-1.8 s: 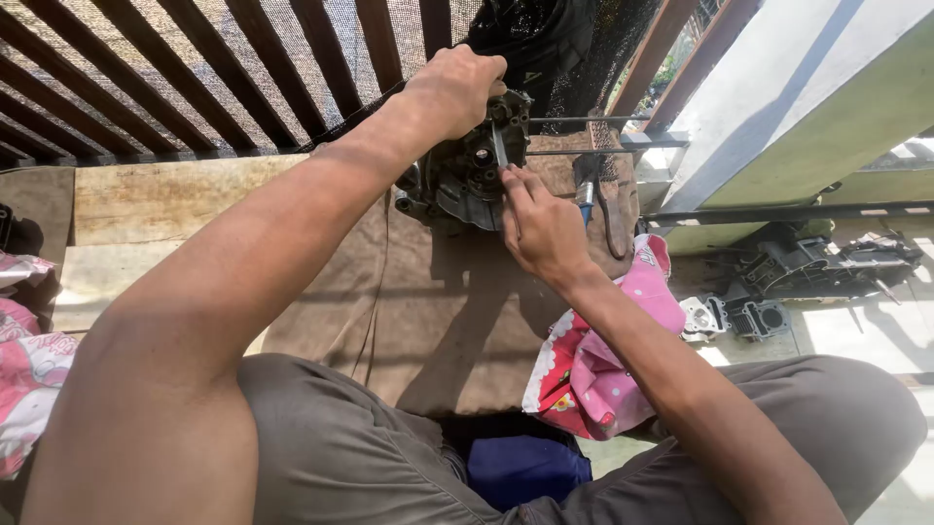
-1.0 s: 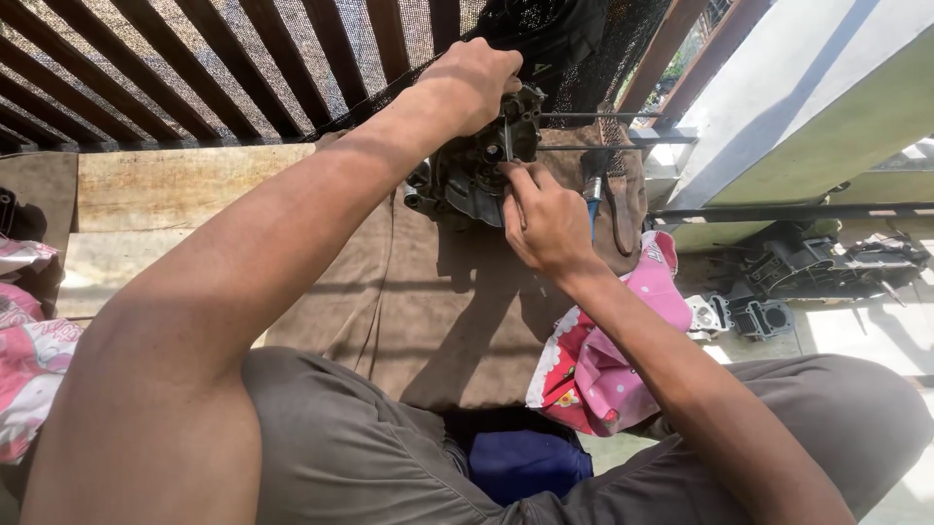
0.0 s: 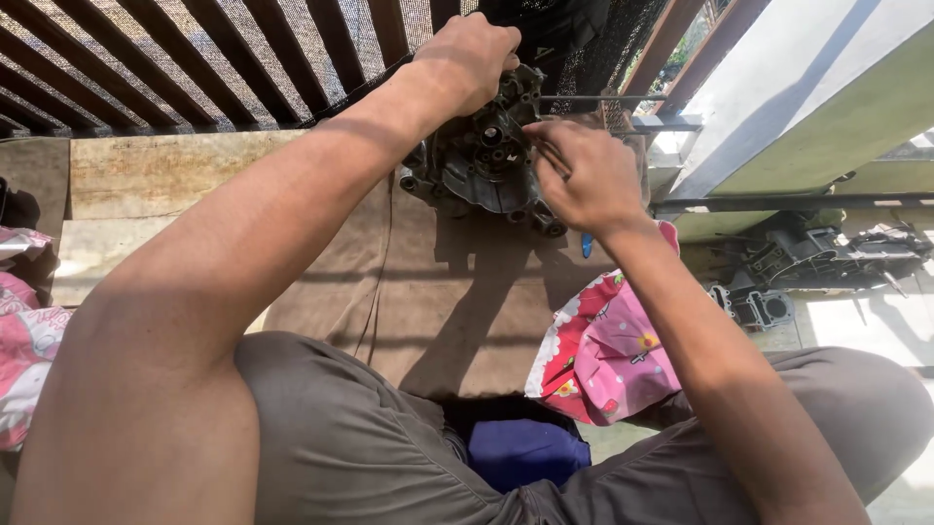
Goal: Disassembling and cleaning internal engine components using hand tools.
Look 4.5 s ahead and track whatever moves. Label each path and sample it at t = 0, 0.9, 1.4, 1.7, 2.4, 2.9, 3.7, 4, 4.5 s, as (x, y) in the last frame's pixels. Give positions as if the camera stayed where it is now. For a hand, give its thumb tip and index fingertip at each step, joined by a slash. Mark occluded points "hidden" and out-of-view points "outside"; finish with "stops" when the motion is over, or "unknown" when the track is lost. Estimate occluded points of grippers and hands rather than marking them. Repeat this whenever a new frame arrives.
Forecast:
small knife with reddish handle: (534, 139) (506, 136) (505, 139) (502, 142) (500, 148) (505, 139) (517, 144) (529, 141) (505, 145)
right hand: (541, 154)/(529, 132) (511, 176)/(508, 149) (513, 177)/(509, 154) (509, 189)/(503, 151) (507, 189)/(505, 160) (516, 186)/(508, 150) (524, 156)/(507, 143) (531, 145)/(511, 129) (513, 179)/(502, 157)

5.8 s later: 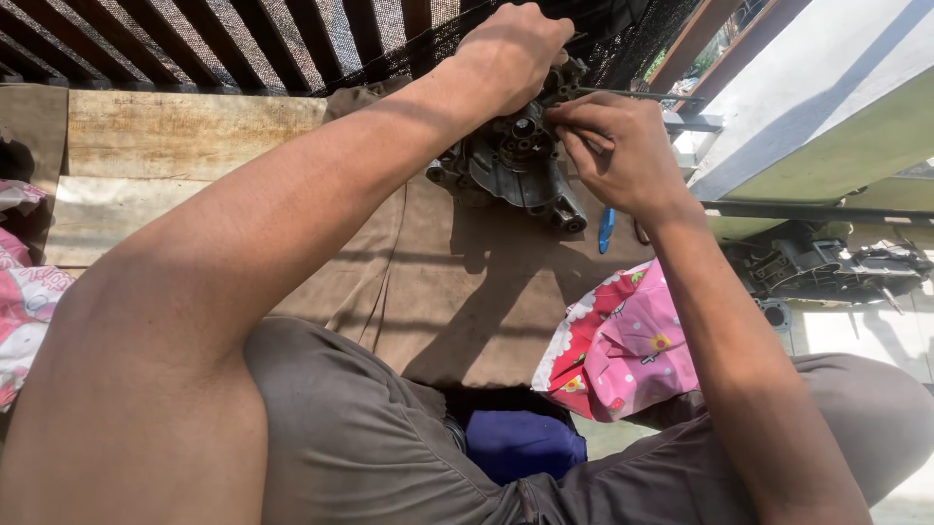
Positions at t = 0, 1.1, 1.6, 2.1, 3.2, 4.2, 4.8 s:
small knife with reddish handle: (569, 127) (576, 128) (566, 126) (564, 120) (556, 130) (532, 122) (532, 120)
left hand: (554, 59)/(542, 53) (555, 53)/(538, 54) (550, 46)/(537, 46) (548, 42)/(534, 44) stops
right hand: (565, 132)/(549, 114) (563, 132)/(556, 110) (575, 126)/(570, 108) (561, 125)/(547, 109) (554, 136)/(545, 114) (535, 154)/(527, 136) (538, 145)/(530, 132)

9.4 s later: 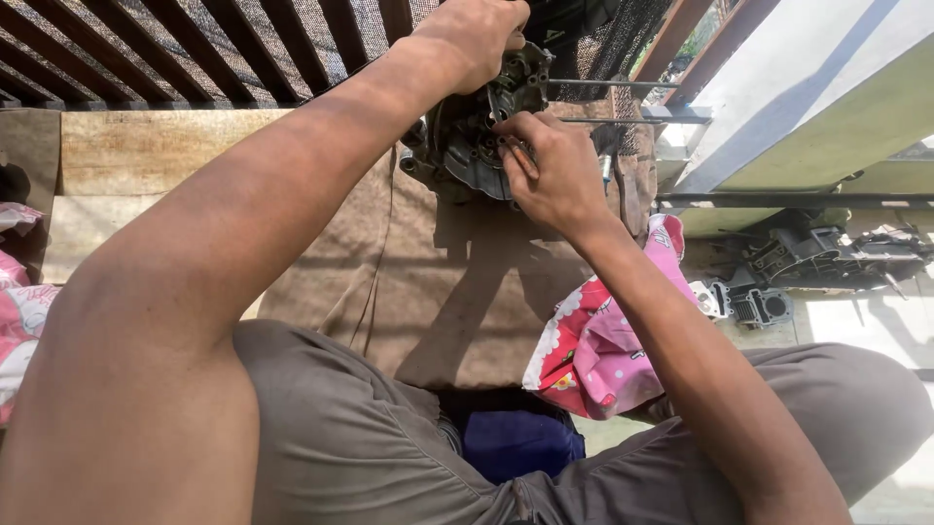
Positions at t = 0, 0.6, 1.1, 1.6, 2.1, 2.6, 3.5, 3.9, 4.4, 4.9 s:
right hand: (511, 151)/(500, 132) (528, 143)/(519, 126) (504, 150)/(499, 132) (515, 143)/(507, 127) (506, 153)/(499, 133) (508, 146)/(505, 129) (493, 161)/(490, 142) (518, 143)/(510, 123) (512, 142)/(506, 130) (516, 147)/(506, 130)

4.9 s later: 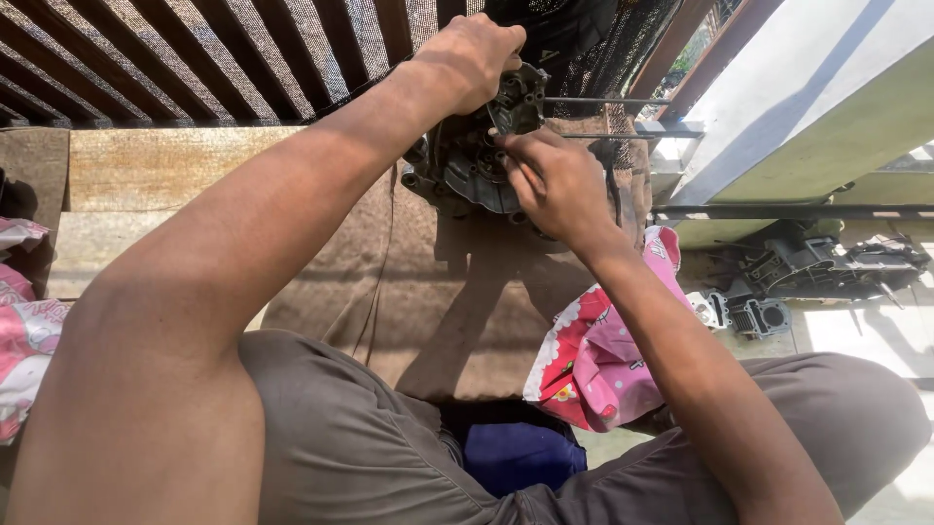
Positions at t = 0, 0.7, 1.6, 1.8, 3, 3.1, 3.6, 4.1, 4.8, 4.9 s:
small knife with reddish handle: (502, 134) (545, 125) (538, 134) (553, 121) (545, 122) (542, 123) (521, 139) (512, 136) (540, 130) (532, 134)
right hand: (512, 163)/(503, 147) (543, 129)/(531, 113) (526, 140)/(524, 113) (538, 122)/(535, 102) (540, 124)/(528, 107) (537, 126)/(524, 108) (524, 144)/(511, 125) (519, 140)/(505, 123) (541, 133)/(526, 120) (534, 141)/(516, 128)

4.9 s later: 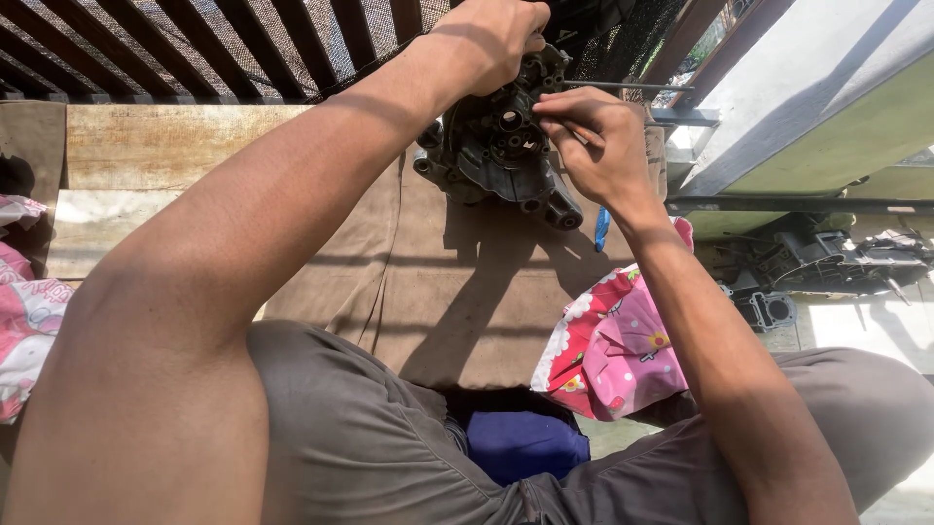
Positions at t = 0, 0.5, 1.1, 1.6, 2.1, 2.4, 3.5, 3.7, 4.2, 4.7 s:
small knife with reddish handle: (558, 118) (556, 115) (599, 143) (576, 180) stops
blue-handled paintbrush: (603, 226) (603, 226) (603, 226) (618, 161) (611, 143) (567, 141) (525, 100) (558, 130) (537, 95) (562, 96)
right hand: (555, 126)/(536, 111) (557, 126)/(537, 112) (622, 168)/(589, 157) (618, 211)/(621, 196) (692, 167)/(668, 162) (594, 183)/(596, 149) (550, 154)/(540, 127) (600, 153)/(590, 138) (543, 143)/(540, 123) (549, 155)/(552, 124)

